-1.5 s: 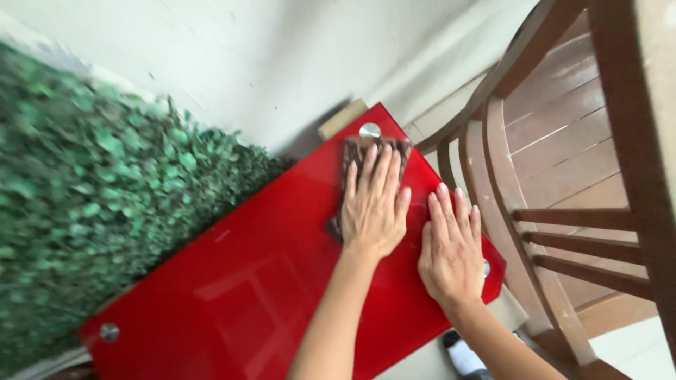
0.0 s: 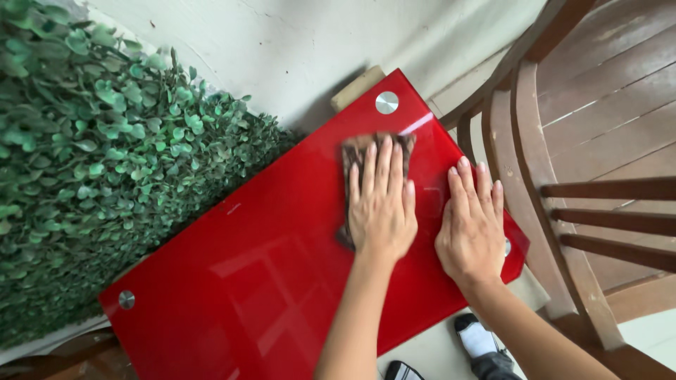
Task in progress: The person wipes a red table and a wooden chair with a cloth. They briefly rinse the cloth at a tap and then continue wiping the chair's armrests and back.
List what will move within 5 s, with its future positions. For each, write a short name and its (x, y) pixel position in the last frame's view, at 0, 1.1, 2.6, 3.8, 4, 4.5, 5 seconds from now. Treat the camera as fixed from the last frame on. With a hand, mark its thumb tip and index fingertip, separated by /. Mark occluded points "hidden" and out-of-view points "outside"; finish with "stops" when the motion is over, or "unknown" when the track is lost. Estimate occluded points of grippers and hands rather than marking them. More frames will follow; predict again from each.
brown patterned cloth: (372, 172) (369, 118) (411, 92) (442, 157) (419, 107) (360, 80) (373, 79)
left hand: (410, 185)/(394, 147) (409, 122)/(387, 90) (326, 210)/(310, 183) (318, 190)/(300, 163) (318, 194)/(297, 164) (328, 189)/(301, 158) (333, 188)/(307, 161)
right hand: (453, 202)/(454, 169) (452, 203)/(453, 172) (377, 107)/(380, 70) (429, 182)/(424, 142) (405, 133)/(398, 95) (347, 112)/(339, 80) (366, 116)/(354, 86)

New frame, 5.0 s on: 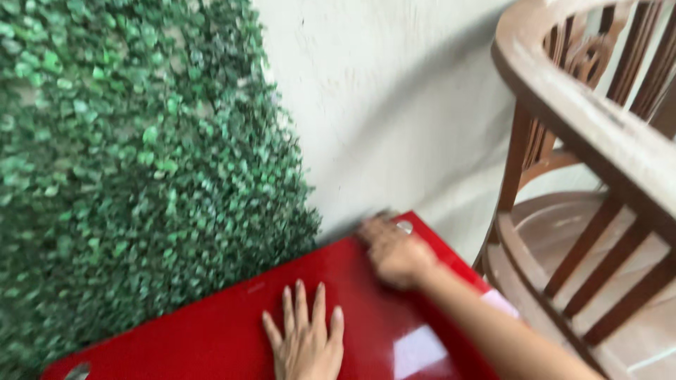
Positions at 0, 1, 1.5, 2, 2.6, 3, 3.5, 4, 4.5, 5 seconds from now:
brown patterned cloth: (384, 226) (420, 249) (472, 300) (292, 379) (469, 298) outside (448, 285) outside (477, 292) outside
left hand: (337, 316)/(317, 285) (334, 306)/(316, 283) outside/(190, 354) outside outside outside outside outside outside outside
right hand: (376, 253)/(368, 230) (412, 270)/(404, 240) (460, 326)/(443, 283) outside/(264, 371) (448, 314)/(446, 272) outside (430, 302)/(426, 263) outside (461, 309)/(458, 269) outside

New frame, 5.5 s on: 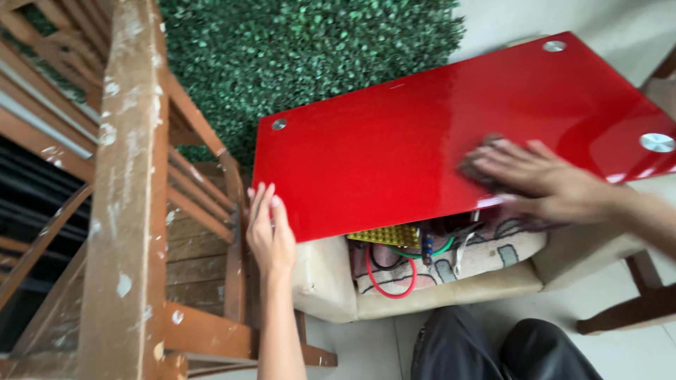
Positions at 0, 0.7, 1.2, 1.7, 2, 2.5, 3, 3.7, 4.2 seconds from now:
brown patterned cloth: (496, 174) (387, 208) (298, 229) (279, 200) (288, 214) (555, 145) (308, 179) (462, 95) (399, 101)
left hand: (275, 200)/(271, 186) (270, 213)/(275, 192) (255, 224)/(262, 198) (246, 226)/(251, 195) (254, 222)/(257, 195) (246, 221)/(255, 195) (246, 225)/(245, 195) (289, 167)/(271, 153) (295, 164)/(273, 153)
right hand: (501, 205)/(475, 158) (404, 225)/(371, 199) (302, 244)/(277, 224) (276, 240)/(264, 223) (289, 246)/(270, 220) (525, 149)/(541, 123) (301, 196)/(299, 172) (456, 100)/(454, 89) (383, 115)/(388, 108)

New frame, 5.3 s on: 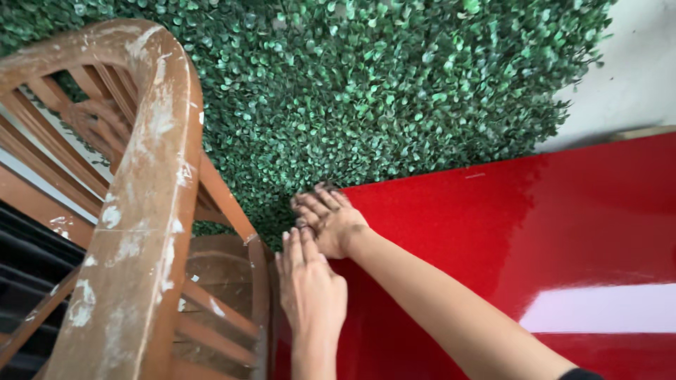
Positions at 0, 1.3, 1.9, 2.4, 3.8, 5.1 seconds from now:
brown patterned cloth: (315, 205) (357, 270) (609, 262) (587, 208) (439, 196) (523, 249)
left hand: (319, 259)/(302, 227) (319, 345)/(290, 304) (316, 327)/(294, 290) (330, 298)/(310, 272) (336, 266)/(318, 253) (285, 279)/(275, 263)
right hand: (301, 227)/(294, 201) (349, 292)/(344, 254) (605, 275)/(607, 241) (570, 211)/(584, 178) (441, 202)/(443, 198) (521, 261)/(511, 225)

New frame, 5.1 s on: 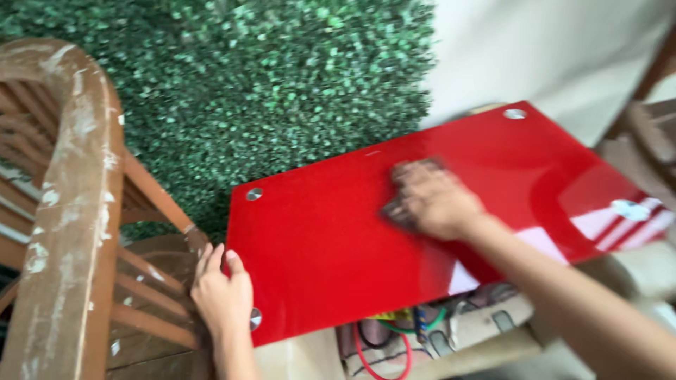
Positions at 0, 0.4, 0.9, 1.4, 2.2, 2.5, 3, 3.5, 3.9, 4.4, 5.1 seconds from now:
brown patterned cloth: (412, 194) (540, 198) (322, 283) (587, 218) (647, 289) hidden hidden hidden hidden outside outside
left hand: (230, 254)/(221, 246) (278, 306)/(254, 282) (279, 298)/(254, 267) (268, 294)/(246, 263) (372, 286)/(360, 262) unknown
right hand: (411, 202)/(402, 180) (531, 197)/(554, 169) (308, 321)/(306, 274) (578, 217)/(594, 187) outside/(662, 265) unknown

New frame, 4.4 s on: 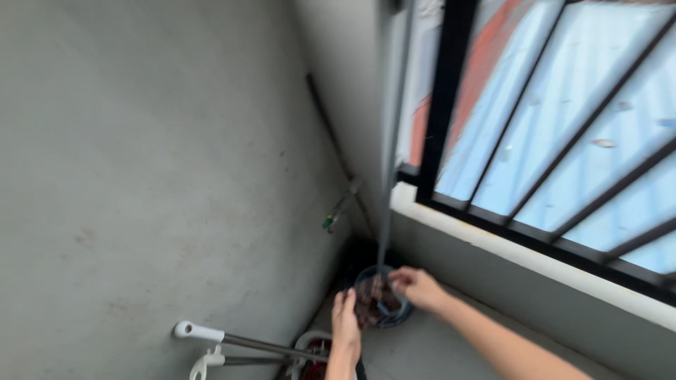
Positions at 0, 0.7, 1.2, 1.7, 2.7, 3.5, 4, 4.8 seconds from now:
brown patterned cloth: (369, 299) (363, 262) (363, 259) (353, 256) (346, 264) (352, 262) (355, 237) (363, 225)
green tap handle: (328, 222) (333, 210) (337, 200) (328, 193) stops
left hand: (349, 286)/(350, 285) (344, 251)/(342, 256) (343, 246)/(336, 258) (338, 247)/(338, 250) (337, 256)/(340, 255) (337, 255)/(347, 253) (347, 237)/(354, 231) (319, 344)/(305, 368)
right hand: (395, 285)/(392, 276) (336, 216)/(346, 213) (354, 219)/(327, 204) (353, 240)/(348, 230) (348, 260)/(343, 255) (342, 216)/(331, 207) (358, 227)/(363, 220) (352, 223)/(360, 227)

